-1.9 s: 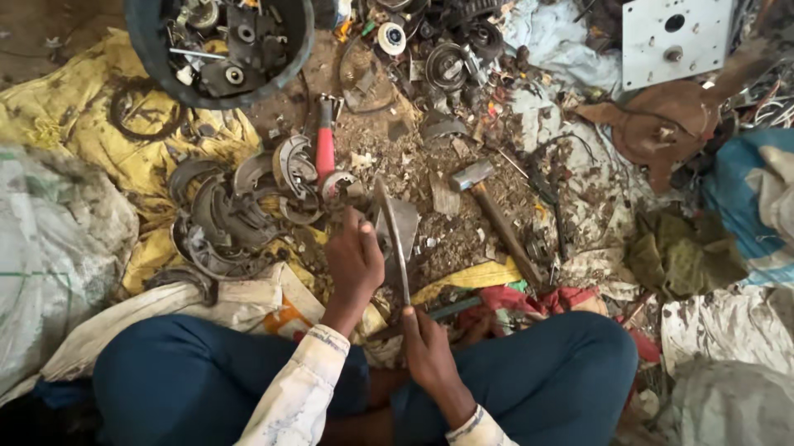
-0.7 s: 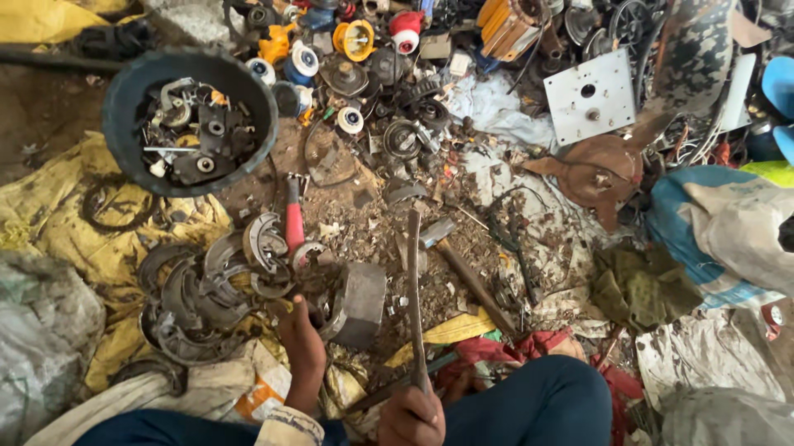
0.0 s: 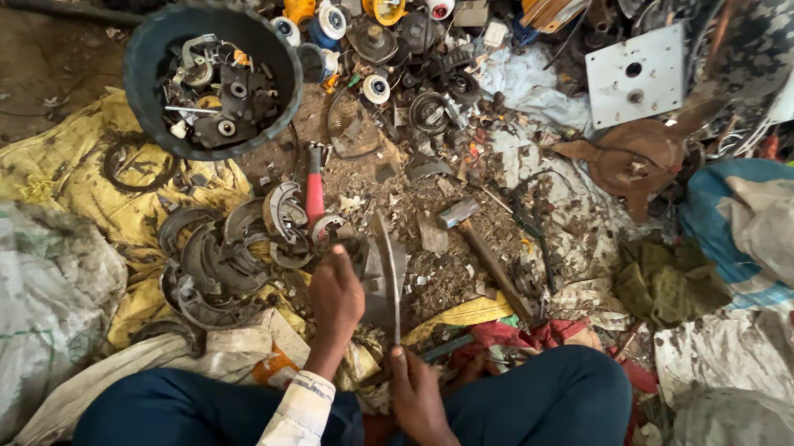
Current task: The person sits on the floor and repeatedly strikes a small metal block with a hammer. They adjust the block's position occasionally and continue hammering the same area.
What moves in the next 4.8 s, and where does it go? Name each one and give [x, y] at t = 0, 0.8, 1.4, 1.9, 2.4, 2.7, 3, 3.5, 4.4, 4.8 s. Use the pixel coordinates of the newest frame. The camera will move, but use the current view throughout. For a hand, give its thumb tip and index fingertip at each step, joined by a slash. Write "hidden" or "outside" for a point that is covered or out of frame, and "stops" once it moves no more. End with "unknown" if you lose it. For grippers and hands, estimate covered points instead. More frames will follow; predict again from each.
long curved metal bar: [392, 279] [402, 299] [398, 303] [471, 230] [526, 180] stops
small dark brake shoe: [352, 256] [352, 261] [348, 260] [333, 270] [374, 306] [394, 323] [393, 328] [400, 333] [346, 267] [355, 256]
left hand: [339, 249]/[349, 282] [344, 253]/[356, 275] [337, 249]/[343, 278] [346, 266]/[345, 274] [360, 297]/[375, 291] [373, 313]/[389, 310] [377, 316]/[391, 313] [389, 328]/[406, 315] [337, 259]/[337, 272] [358, 261]/[350, 277]
right hand: [397, 350]/[393, 372] [410, 363]/[411, 374] [406, 369]/[406, 372] [491, 278]/[492, 272] [475, 287]/[472, 275] [421, 325]/[411, 311] [416, 331]/[412, 316] [417, 318]/[411, 327] [452, 313]/[402, 318] [464, 290]/[438, 299]

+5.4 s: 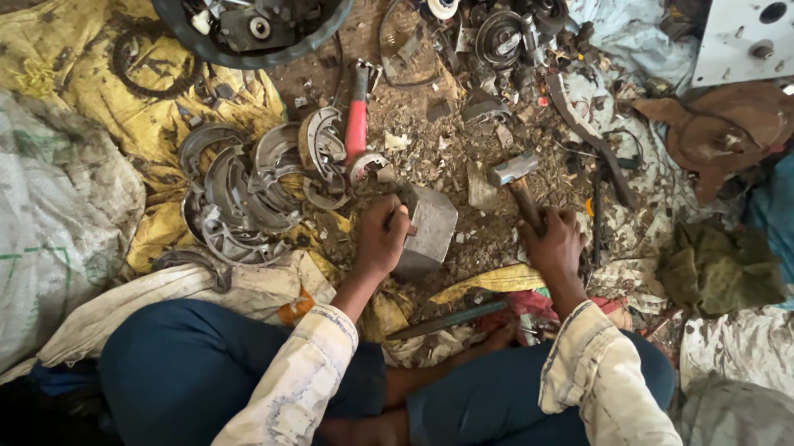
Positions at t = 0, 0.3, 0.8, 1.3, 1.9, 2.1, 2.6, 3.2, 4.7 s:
wooden-handled hammer: [532, 216] [531, 205] [472, 302] [464, 288] [467, 292] [519, 298] [482, 296] [499, 306] [496, 305]
left hand: [405, 209]/[398, 225] [404, 212]/[393, 228] [413, 209]/[412, 224] [409, 213]/[408, 224] [409, 215]/[405, 229] [412, 210]/[409, 225] [416, 212]/[432, 184] [408, 201]/[406, 223] [406, 197]/[431, 196]
right hand: [520, 224]/[542, 212] [526, 215]/[545, 211] [457, 330]/[466, 312] [466, 319]/[477, 300] [472, 328]/[482, 308] [500, 332]/[511, 318] [477, 328]/[488, 314] [486, 335]/[493, 327] [477, 334]/[481, 322]

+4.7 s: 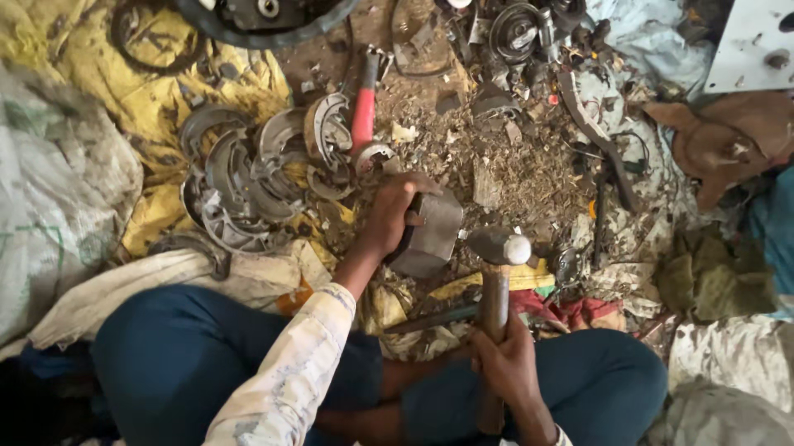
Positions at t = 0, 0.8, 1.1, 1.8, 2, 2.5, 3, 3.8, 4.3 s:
wooden-handled hammer: [495, 304] [696, 312] [487, 289] [499, 295] [499, 292] [484, 290] [485, 294] [477, 283] [571, 278]
small dark brake shoe: [414, 202] [432, 205] [433, 206] [432, 208] [426, 207] [413, 198] [418, 190] [435, 209] [440, 205]
left hand: [409, 190]/[434, 190] [422, 205]/[445, 197] [429, 201]/[444, 191] [434, 205]/[444, 187] [426, 205]/[432, 190] [413, 186]/[414, 197] [429, 197]/[425, 185] [428, 195]/[448, 197] [437, 195]/[458, 199]
right hand: [473, 330]/[477, 318] [534, 311]/[548, 300] [474, 333]/[488, 331] [476, 327]/[489, 323] [484, 324]/[492, 325] [465, 318]/[471, 314] [465, 321]/[471, 319] [473, 325]/[478, 316] [500, 297]/[523, 292]

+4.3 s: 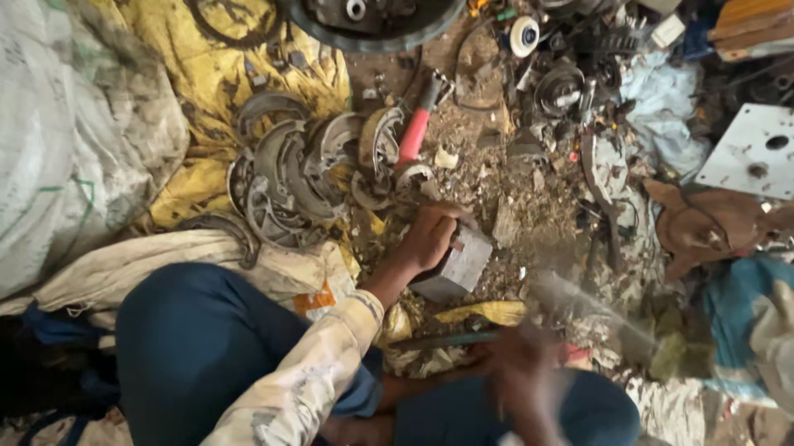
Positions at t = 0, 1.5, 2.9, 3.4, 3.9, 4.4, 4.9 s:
wooden-handled hammer: [568, 325] [706, 362] [560, 301] [543, 302] [530, 311] [517, 313] [468, 329]
left hand: [451, 220]/[469, 227] [463, 217]/[473, 215] [442, 219]/[440, 229] [440, 220]/[437, 229] [442, 222]/[446, 217] [442, 225]/[443, 217] [437, 227]/[435, 214]
right hand: [499, 330]/[519, 329] [588, 374]/[600, 361] [505, 337]/[511, 330] [506, 353]/[511, 342] [496, 353]/[504, 344] [486, 343]/[493, 336] [457, 360]/[471, 356]

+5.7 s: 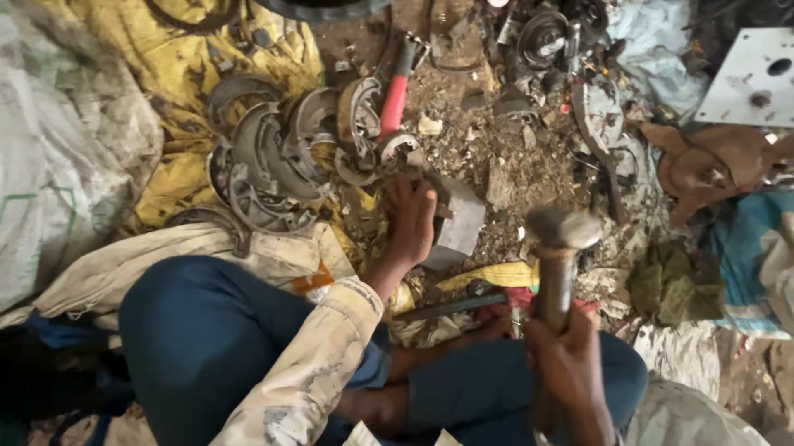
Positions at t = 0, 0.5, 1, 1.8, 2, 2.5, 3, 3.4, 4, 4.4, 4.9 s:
wooden-handled hammer: [555, 287] [496, 283] [509, 276] [489, 285] [555, 272] [508, 276] [500, 291] [568, 300] [463, 278] [469, 308] [515, 240]
small dark brake shoe: [434, 196] [436, 196] [433, 194] [430, 198] [434, 199] [431, 199] [421, 201] [424, 200] [413, 198] [403, 189] [387, 198]
left hand: [433, 198]/[434, 190] [436, 196]/[434, 182] [440, 201]/[437, 205] [429, 209]/[427, 209] [431, 212]/[430, 214] [427, 211]/[426, 211] [428, 217]/[406, 205] [421, 208]/[420, 206] [408, 189]/[399, 199] [415, 194]/[406, 189] [406, 205]/[400, 190]
right hand: [527, 328]/[533, 322] [475, 316]/[482, 311] [482, 316]/[489, 309] [464, 312]/[472, 306] [513, 319]/[518, 310] [479, 310]/[485, 302] [470, 316]/[478, 310] [500, 324]/[506, 311] [438, 296]/[442, 293] [451, 307]/[452, 308] [488, 244]/[495, 249]

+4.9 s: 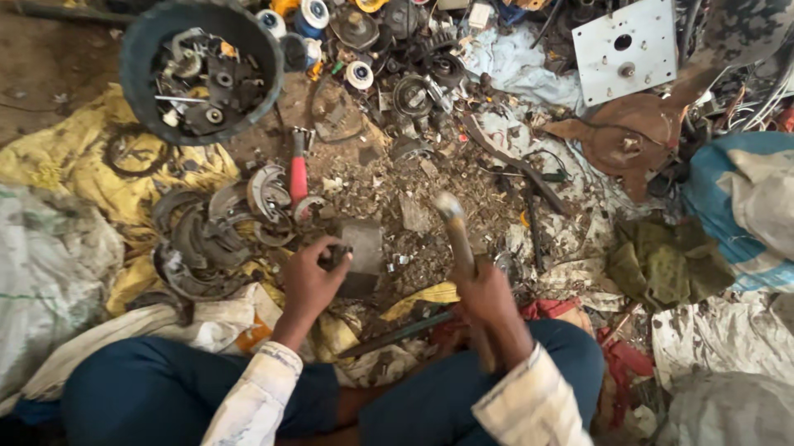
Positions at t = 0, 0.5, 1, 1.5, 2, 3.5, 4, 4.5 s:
wooden-handled hammer: [465, 260] [471, 237] stops
small dark brake shoe: [331, 255] [350, 300] [354, 319] [324, 339] [337, 327] hidden hidden hidden
left hand: [350, 256]/[342, 246] [368, 298]/[368, 296] [369, 319]/[365, 319] [343, 329]/[339, 326] [346, 328]/[348, 316] [327, 303]/[324, 293] [330, 316]/[330, 301] [315, 301]/[314, 304]
right hand: [453, 274]/[466, 278] [424, 272]/[424, 253] [383, 310]/[379, 304] [410, 316]/[408, 307] [378, 292]/[373, 278] [648, 310]/[653, 296] [461, 296]/[452, 291] [366, 338]/[364, 327]

